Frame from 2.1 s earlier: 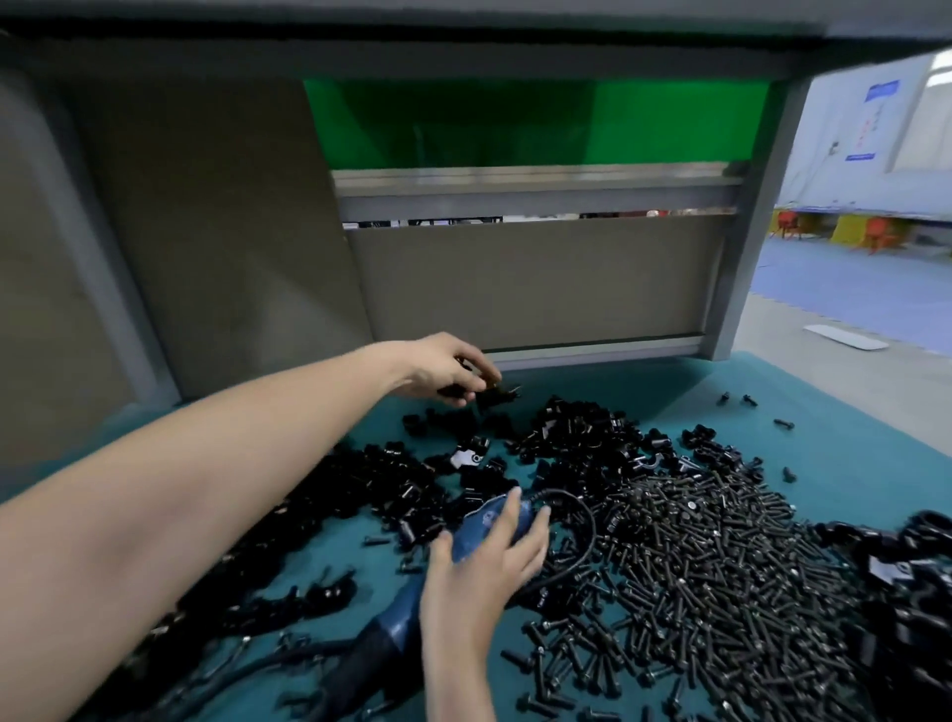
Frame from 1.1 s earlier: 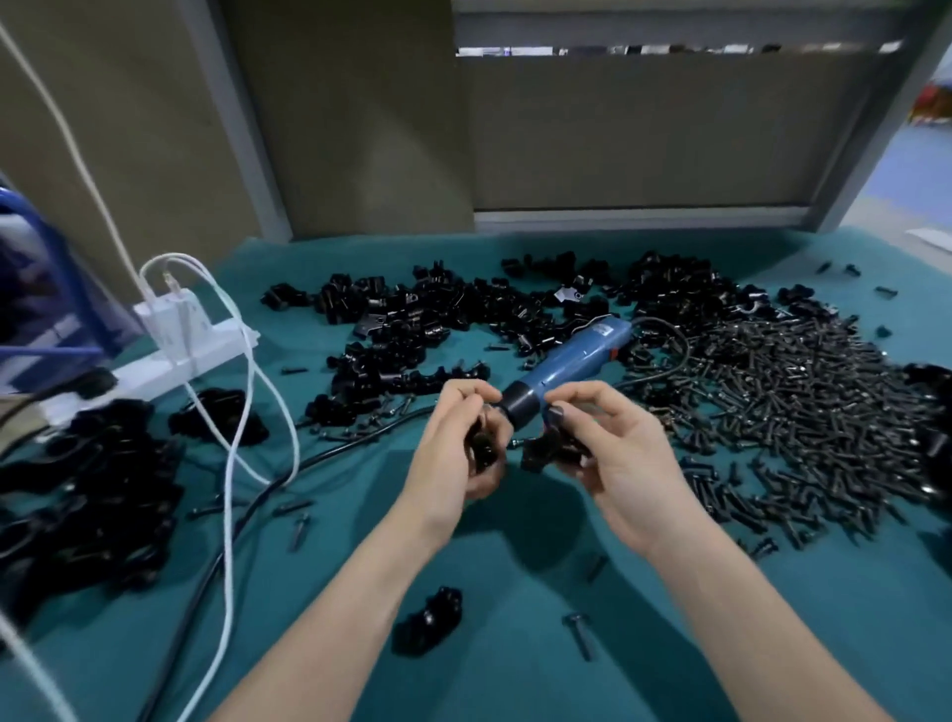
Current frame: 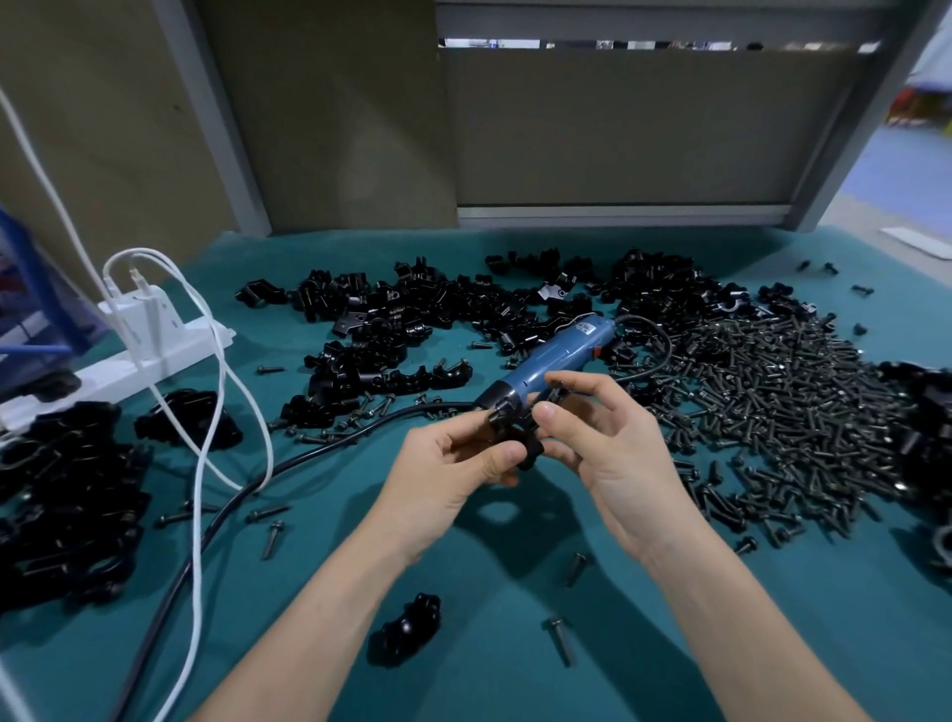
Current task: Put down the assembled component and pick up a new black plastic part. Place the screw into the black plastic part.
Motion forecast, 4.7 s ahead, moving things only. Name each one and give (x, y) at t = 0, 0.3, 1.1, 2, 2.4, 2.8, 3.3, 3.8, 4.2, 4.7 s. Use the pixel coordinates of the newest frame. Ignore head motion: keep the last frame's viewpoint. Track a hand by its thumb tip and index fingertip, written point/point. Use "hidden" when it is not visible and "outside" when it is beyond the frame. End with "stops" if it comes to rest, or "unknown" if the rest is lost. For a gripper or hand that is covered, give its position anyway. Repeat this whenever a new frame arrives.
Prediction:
black plastic clamp half: (509, 432) (509, 439) (496, 413) (510, 404) (526, 416) (538, 431) (539, 445) (544, 453) (552, 455) (554, 458)
black plastic clamp bracket: (541, 414) (537, 419) (514, 417) (525, 402) (540, 424) (535, 463) (540, 478) (539, 492) (544, 494) (542, 501)
left hand: (521, 452)/(527, 415) (518, 441)/(523, 416) (503, 415)/(516, 414) (519, 432)/(515, 369) (526, 444)/(527, 387) (539, 458)/(539, 406) (532, 472)/(534, 438) (543, 478)/(553, 446) (544, 485)/(552, 446) (551, 485)/(556, 445)
right hand: (543, 412)/(545, 380) (533, 420)/(532, 379) (505, 442)/(528, 412) (532, 426)/(535, 400) (545, 413)/(538, 391) (556, 420)/(540, 426) (544, 468)/(535, 433) (555, 477)/(542, 438) (774, 403)/(736, 397) (734, 428)/(715, 415)

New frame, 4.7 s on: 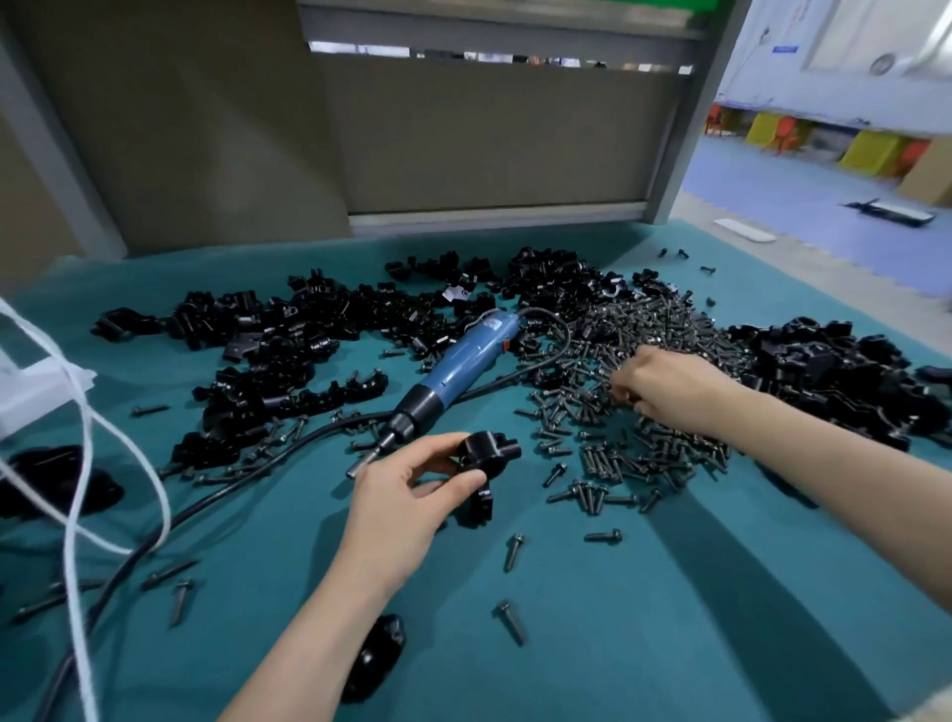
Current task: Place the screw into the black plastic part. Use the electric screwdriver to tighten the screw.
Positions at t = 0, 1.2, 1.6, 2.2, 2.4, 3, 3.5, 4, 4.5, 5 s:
blue electric screwdriver: (451, 372) (451, 372) (451, 372) (451, 372) (451, 372) (451, 372) (460, 346) (540, 314) (540, 330) (550, 316)
black plastic clamp half: (482, 451) (480, 455) (477, 458) (477, 445) (460, 443) (455, 441) (445, 450) (405, 434) (395, 435) (403, 451)
black plastic clamp bracket: (476, 494) (480, 495) (479, 493) (467, 477) (455, 467) (463, 460) (452, 468) (412, 452) (397, 452) (405, 472)
metal screw: (617, 390) (461, 460) (473, 444) (482, 427) (464, 422) (448, 424) (444, 428) (401, 417) (405, 417) (415, 434)
left hand: (482, 478)/(482, 438) (483, 469)/(487, 441) (483, 481)/(478, 425) (483, 452)/(477, 443) (469, 444)/(469, 430) (459, 454)/(471, 429) (471, 460)/(474, 443) (408, 431)/(419, 423) (413, 434)/(414, 419) (425, 449)/(429, 438)
right hand: (630, 398)/(613, 389) (462, 466)/(479, 447) (498, 462)/(478, 439) (491, 461)/(489, 436) (470, 456)/(472, 428) (501, 348)/(501, 354) (449, 319)/(475, 339) (568, 265)/(550, 266) (576, 276)/(550, 283) (582, 264)/(563, 262)

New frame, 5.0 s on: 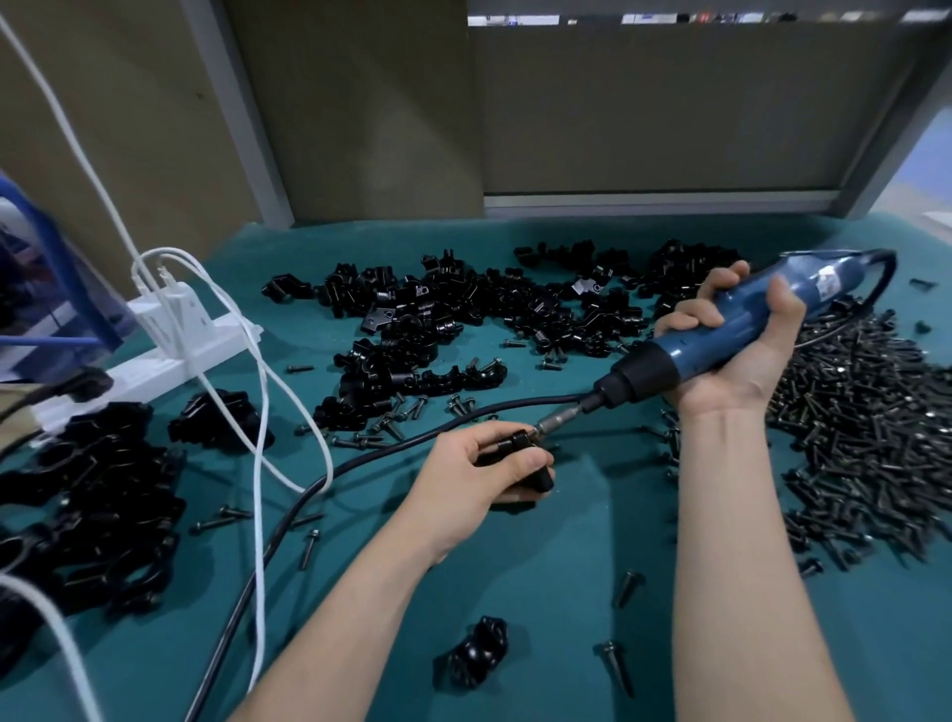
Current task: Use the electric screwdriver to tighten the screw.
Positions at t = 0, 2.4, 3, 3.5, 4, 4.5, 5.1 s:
blue electric screwdriver: (717, 336) (716, 367) (720, 365) (594, 337) (523, 348) (521, 348) (560, 386)
black plastic clamp half: (518, 453) (512, 466) (520, 461) (472, 368) (462, 360) (469, 388) (455, 423)
black plastic clamp bracket: (518, 475) (487, 472) (501, 459) (440, 386) (443, 383) (458, 412) (439, 427)
metal screw: (533, 438) (536, 460) (538, 451) (475, 365) hidden hidden hidden
left hand: (541, 455)/(546, 444) (510, 416)/(546, 452) (526, 449)/(554, 446) (471, 382)/(469, 346) (492, 382)/(458, 339) (463, 371)/(479, 355) (471, 386)/(460, 400)
right hand: (769, 275)/(737, 269) (835, 317)/(811, 305) (766, 329)/(748, 315) (551, 294)/(541, 304) (465, 334)/(480, 323) (457, 354)/(469, 321) (518, 393)/(542, 340)

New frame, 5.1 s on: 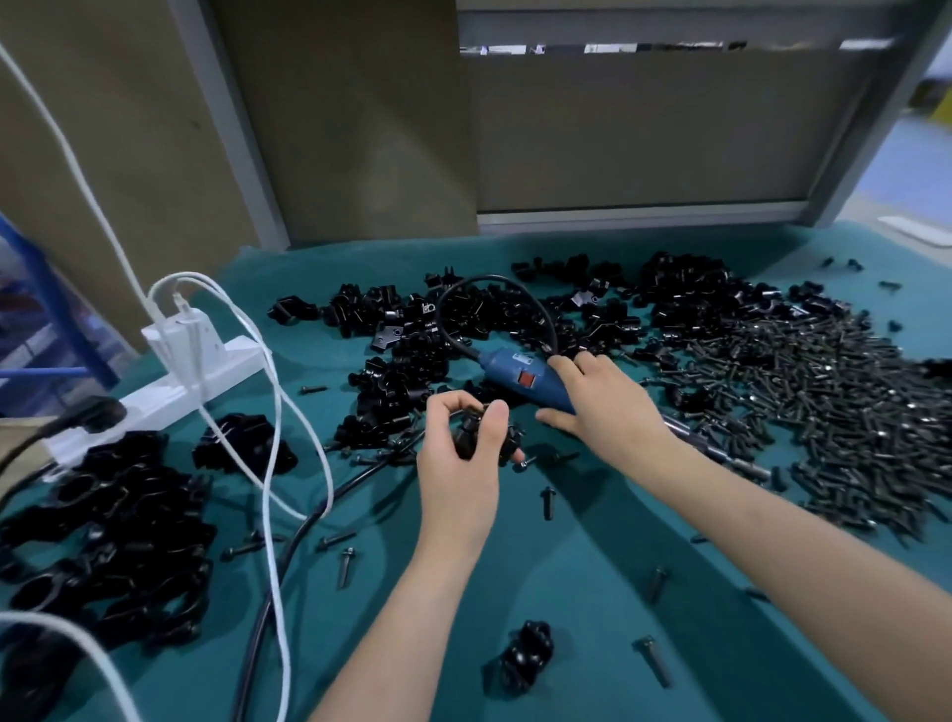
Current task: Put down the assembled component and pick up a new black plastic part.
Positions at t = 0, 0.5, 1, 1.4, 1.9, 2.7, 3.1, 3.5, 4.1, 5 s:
blue electric screwdriver: (573, 395) (596, 403) stops
black plastic clamp half: (485, 435) (482, 432) (490, 428) (497, 434) (544, 451) (646, 499) (668, 486) (700, 437) (650, 477) (645, 504)
black plastic clamp bracket: (470, 439) (469, 436) (480, 435) (487, 441) (520, 451) (606, 504) (589, 500) (613, 474) (577, 444) (604, 509)
metal screw: hidden hidden hidden hidden hidden hidden (625, 475) (646, 454) (612, 454) hidden
left hand: (499, 398)/(488, 412) (490, 403)/(488, 414) (514, 411)/(493, 412) (524, 414)/(500, 410) (555, 435)/(546, 402) (635, 449)/(603, 496) (633, 478)/(653, 513) (628, 521)/(669, 474) (587, 395)/(572, 438) (642, 520)/(620, 491)
right hand: (532, 404)/(551, 351) (500, 407)/(545, 451) (516, 409)/(554, 455) (528, 420)/(545, 463) (549, 413)/(559, 449) (615, 529)/(627, 524) (628, 468)/(643, 476) (637, 461)/(662, 462) (683, 467)/(639, 468) (631, 450)/(676, 513)

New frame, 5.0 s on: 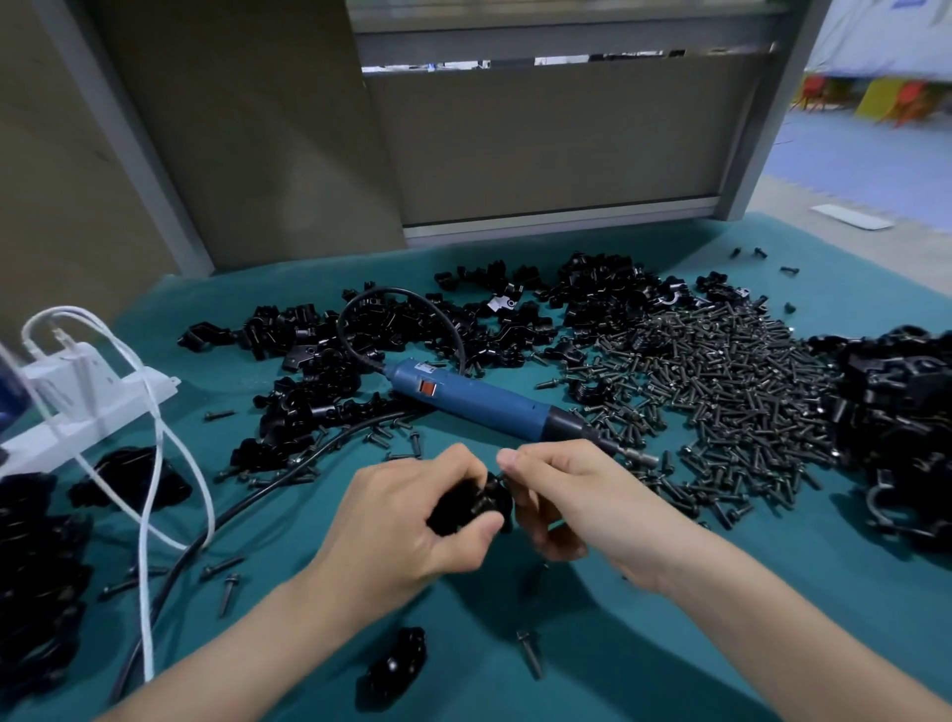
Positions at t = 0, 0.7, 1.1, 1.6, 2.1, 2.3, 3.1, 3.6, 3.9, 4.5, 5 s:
black plastic clamp half: (495, 499) (500, 496) (505, 511) (675, 454) (935, 370) (888, 341) hidden hidden hidden hidden hidden
black plastic clamp bracket: (461, 508) (495, 526) (488, 528) (654, 454) (916, 377) (870, 350) hidden hidden hidden hidden hidden
black plastic clamp half: hidden hidden hidden hidden hidden hidden (610, 272) (551, 236) (444, 309) (362, 409) (358, 398)
small black plastic part: hidden hidden hidden hidden hidden hidden (645, 289) (682, 286) (651, 301) hidden hidden
black plastic clamp bracket: hidden hidden hidden hidden hidden hidden hidden hidden hidden (514, 283) (485, 234)
left hand: (493, 515)/(475, 488) (530, 525)/(486, 511) (540, 538)/(510, 507) (658, 476)/(702, 392) (606, 453)/(628, 385) (545, 367)/(554, 320) (612, 275)/(610, 273) (540, 258)/(563, 224) (432, 286)/(465, 287) (350, 400)/(379, 378) (352, 398)/(388, 390)
right hand: (495, 447)/(529, 505) (495, 450)/(543, 487) (494, 449)/(539, 494) (653, 410)/(634, 420) (904, 380)/(928, 369) (847, 347)/(881, 323) (649, 287)/(635, 286) (678, 268)/(659, 264) (663, 271)/(642, 274) (501, 291)/(514, 276) (482, 228)/(491, 212)

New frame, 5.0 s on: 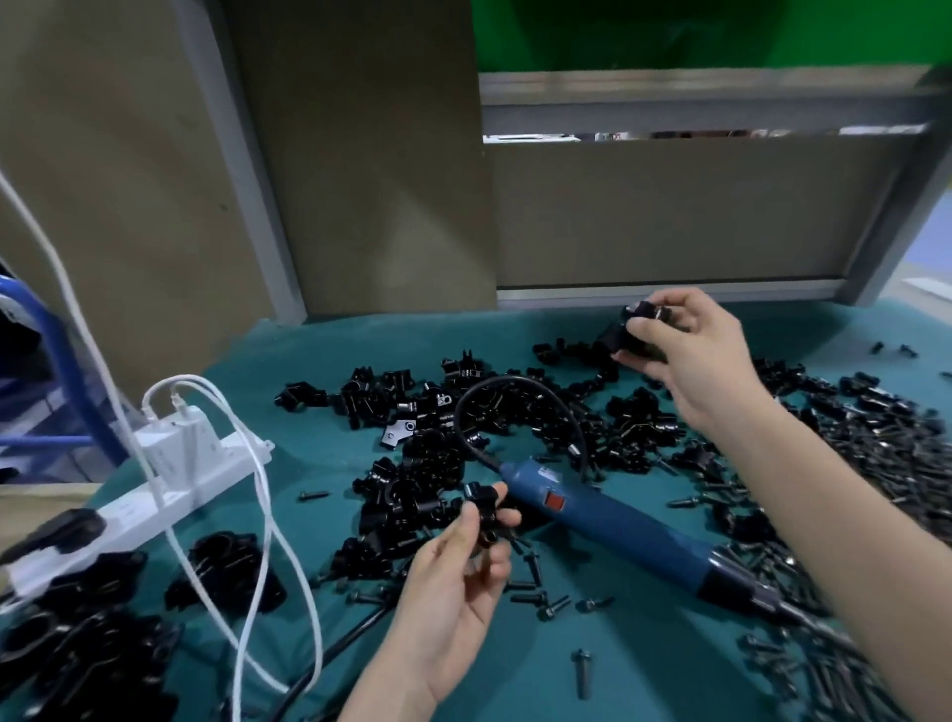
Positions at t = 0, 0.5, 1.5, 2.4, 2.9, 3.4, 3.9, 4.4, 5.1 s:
black plastic clamp half: (482, 511) (564, 554) (582, 589) (590, 594) (601, 613) (606, 590) (600, 589) (601, 592) (590, 589)
black plastic clamp bracket: (635, 330) (631, 594) (638, 603) (625, 617) (615, 639) (605, 625) (598, 624) (595, 628) (576, 615)
left hand: (477, 513)/(514, 503) (557, 561)/(581, 542) (578, 594)/(607, 585) (585, 590)/(578, 584) (610, 606)/(582, 576) (602, 624)/(589, 562) (596, 624)/(581, 562) (596, 622)/(593, 566) (591, 629)/(588, 580)
right hand: (631, 323)/(647, 309) (626, 580)/(624, 563) (622, 612)/(612, 585) (607, 642)/(590, 582) (590, 646)/(584, 585) (607, 630)/(615, 576) (611, 632)/(613, 577) (613, 635)/(613, 583) (805, 516)/(794, 502)

